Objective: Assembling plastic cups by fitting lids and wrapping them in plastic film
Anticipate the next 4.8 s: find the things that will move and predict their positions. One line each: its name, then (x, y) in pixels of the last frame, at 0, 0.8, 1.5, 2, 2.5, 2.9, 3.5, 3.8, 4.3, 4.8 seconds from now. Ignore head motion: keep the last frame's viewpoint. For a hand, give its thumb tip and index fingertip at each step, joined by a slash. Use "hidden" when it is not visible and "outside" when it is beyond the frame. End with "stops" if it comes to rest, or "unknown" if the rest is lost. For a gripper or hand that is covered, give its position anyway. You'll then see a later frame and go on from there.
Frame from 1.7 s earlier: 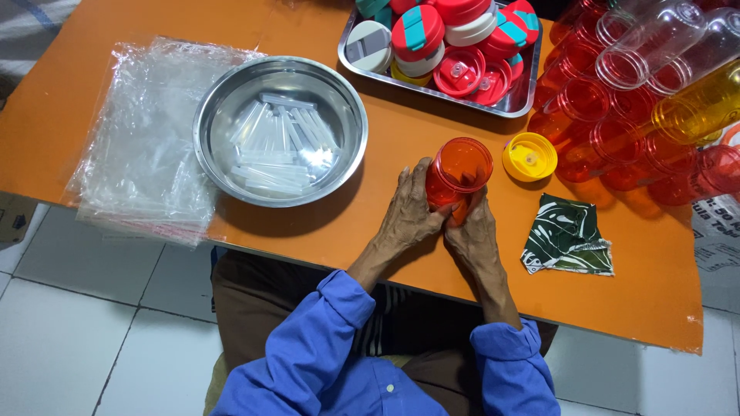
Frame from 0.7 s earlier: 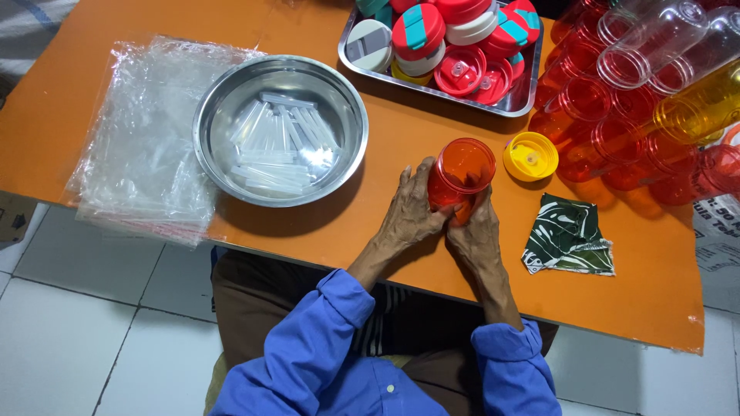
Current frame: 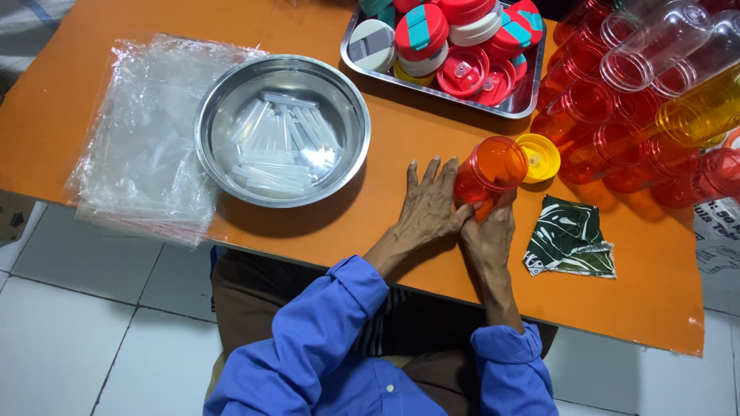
red lid with teal flap: (421, 30) (421, 30) (417, 29) (418, 28) (422, 27) (423, 25) outside (455, 22) (416, 186) (403, 204)
left hand: (472, 206)/(456, 158) (436, 177)/(421, 142) (393, 128)/(390, 81) (390, 120)/(389, 79) (394, 114)/(387, 77) (397, 115)/(389, 79) (410, 106)/(396, 85) (404, 102)/(414, 80) (391, 163)/(441, 153) (348, 180)/(414, 171)
right hand: (477, 207)/(511, 176) (494, 206)/(543, 183) (403, 61)/(427, 9) (407, 54)/(428, 10) (406, 53)/(429, 13) (409, 51)/(431, 16) outside (474, 4)/(471, 46) (444, 167)/(433, 194) (535, 216)/(575, 214)

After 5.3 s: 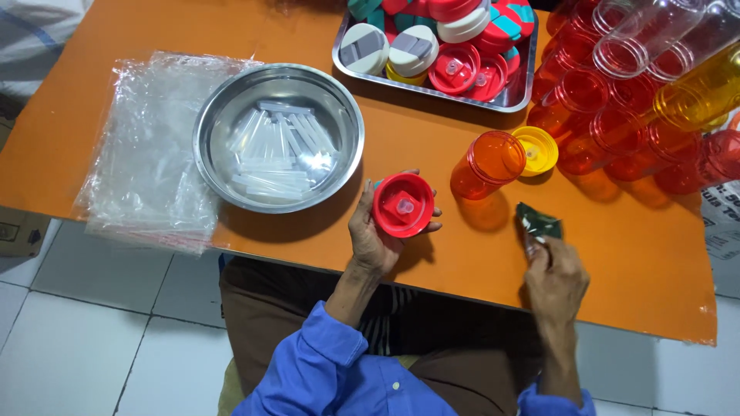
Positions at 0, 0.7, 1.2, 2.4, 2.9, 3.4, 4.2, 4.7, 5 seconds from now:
red lid with teal flap: (404, 205) (400, 218) (400, 223) (391, 211) (404, 209) (395, 206) (393, 205) (386, 213) (382, 217)
green and white patterned cloth: (538, 230) (417, 216) (418, 212) (413, 195) (415, 216) (415, 217) (398, 227) (409, 194) (409, 194)
left hand: (369, 181)/(410, 170) (386, 193)/(413, 184) (383, 196)/(414, 196) (372, 191)/(398, 175) (389, 227)/(383, 188) (369, 184)/(405, 189) (379, 181)/(407, 172) (369, 184)/(400, 175) (372, 177)/(411, 185)
right hand: (541, 246)/(540, 242) (395, 241)/(414, 210) (401, 235)/(406, 221) (403, 247)/(417, 204) (388, 255)/(396, 239) (409, 256)/(393, 243) (422, 229)/(405, 201) (388, 239)/(392, 235) (402, 227)/(396, 207)

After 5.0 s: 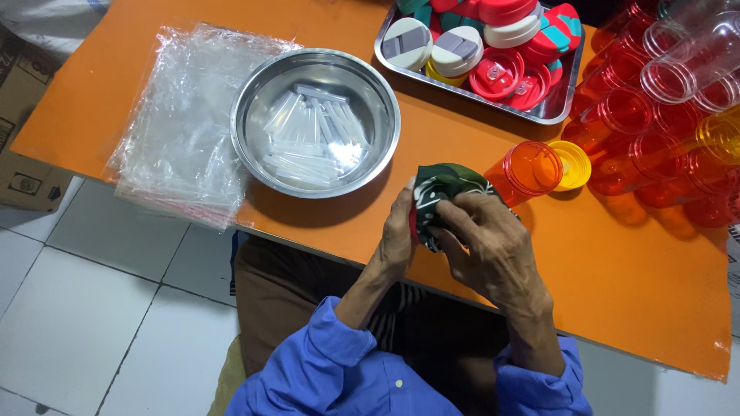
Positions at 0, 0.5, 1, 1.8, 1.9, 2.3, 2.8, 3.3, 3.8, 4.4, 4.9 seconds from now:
red lid with teal flap: (416, 214) (434, 207) (443, 206) (427, 198) (426, 200) (422, 195) (426, 197) (419, 227) (427, 200) (424, 190) (432, 209)
green and white patterned cloth: (445, 194) (455, 197) (460, 256) (442, 217) (464, 209) (441, 227) (393, 221) (403, 202) (386, 224) (392, 205) (449, 177)
left hand: (412, 172)/(450, 185) (415, 180)/(440, 185) (459, 217)/(443, 175) (434, 215)/(424, 177) (432, 222)/(427, 178) (413, 199)/(415, 167) (385, 173)/(427, 168) (378, 173)/(432, 167) (400, 172)/(440, 174) (416, 169)/(434, 178) (407, 173)/(440, 163)
right hand: (436, 225)/(435, 205) (437, 217)/(452, 200) (450, 221)/(445, 208) (437, 244)/(453, 223) (465, 218)/(470, 203) (454, 226)/(449, 218) (418, 240)/(415, 215) (439, 204)/(420, 193) (414, 245)/(400, 217) (420, 221)/(408, 199) (467, 175)/(455, 164)

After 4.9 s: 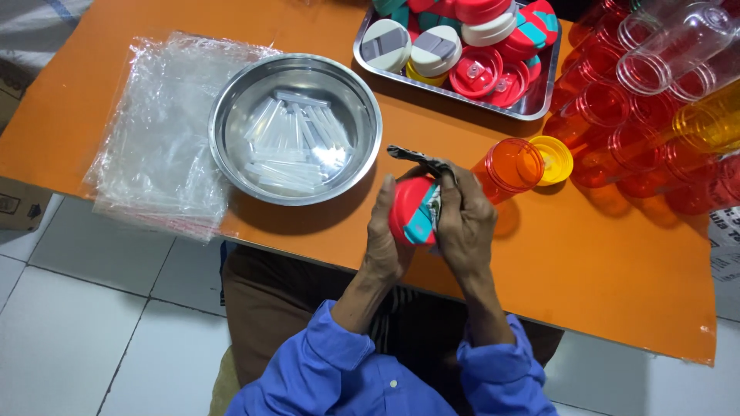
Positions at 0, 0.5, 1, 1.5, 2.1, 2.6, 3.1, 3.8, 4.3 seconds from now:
red lid with teal flap: (416, 211) (401, 201) (422, 192) (416, 194) (415, 196) (405, 194) stops
green and white patterned cloth: (430, 179) (418, 241) (569, 217) (563, 218) (559, 228) (562, 243) stops
left hand: (389, 177)/(422, 165) (390, 176)/(399, 171) (454, 198)/(428, 165) (446, 217)/(414, 164) (440, 219)/(411, 164) (386, 206)/(377, 192) (335, 199)/(334, 179) (340, 199)/(329, 181) (400, 194)/(386, 176)
right hand: (448, 176)/(436, 165) (436, 251)/(426, 223) (579, 237)/(592, 216) (556, 226)/(578, 223) (559, 256)/(567, 240) (411, 199)/(407, 191) (341, 138)/(340, 136) (328, 140)/(336, 120) (392, 138)/(395, 125)

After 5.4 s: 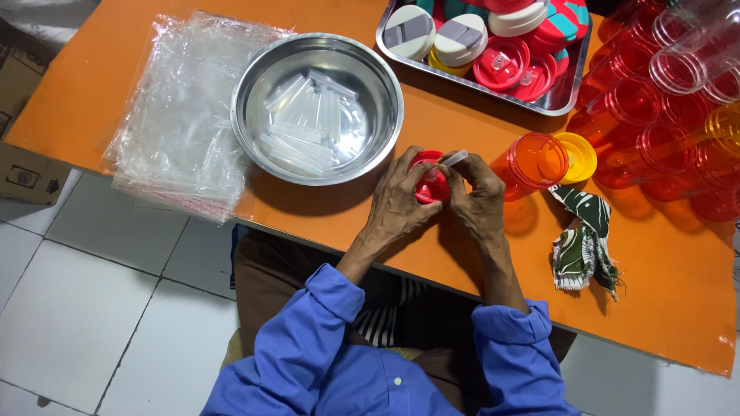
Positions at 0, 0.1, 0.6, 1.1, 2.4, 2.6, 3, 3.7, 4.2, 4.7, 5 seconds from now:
left hand: (440, 203)/(435, 165) (439, 204)/(435, 166) (439, 202)/(435, 168) (436, 200)/(435, 168) (439, 166)/(436, 167) stops

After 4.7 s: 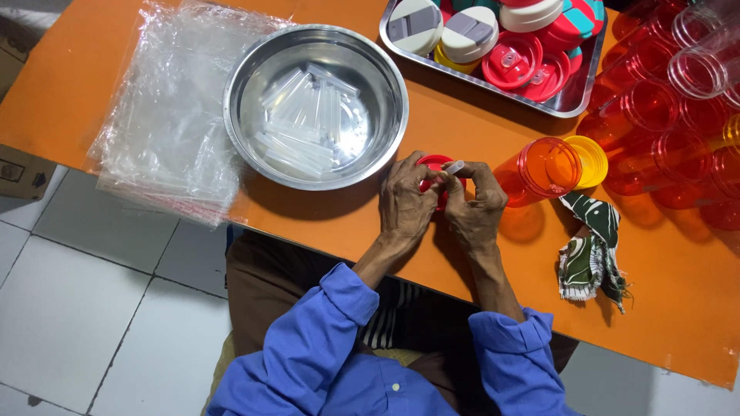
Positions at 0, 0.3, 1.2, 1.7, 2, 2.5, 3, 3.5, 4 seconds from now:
red lid with teal flap: (437, 180) (437, 181) (439, 184) (441, 189) (442, 190) (439, 198) (435, 208) (424, 214) (432, 217)
green and white patterned cloth: (591, 250) (591, 250) (591, 250) (591, 250) (597, 236) (619, 256) (537, 267) (436, 220) (481, 189)
short clear plastic straw: (451, 171) (450, 172) (449, 175) (446, 177) (452, 173) (457, 173) (459, 176) (486, 196) hidden
left hand: (446, 179)/(438, 179) (447, 177)/(439, 179) (452, 203)/(428, 155) (456, 220)/(430, 160) (462, 222)/(429, 161) (460, 229)/(425, 163) (447, 231)/(421, 176) (450, 245)/(425, 180) (454, 252)/(423, 181)
right hand: (445, 169)/(452, 170) (444, 171)/(451, 171) (468, 187)/(464, 170) (514, 229)/(505, 211) (577, 241)/(620, 234) (607, 274)/(614, 261) (529, 285)/(539, 277) (474, 237)/(447, 216) (516, 219)/(486, 189)

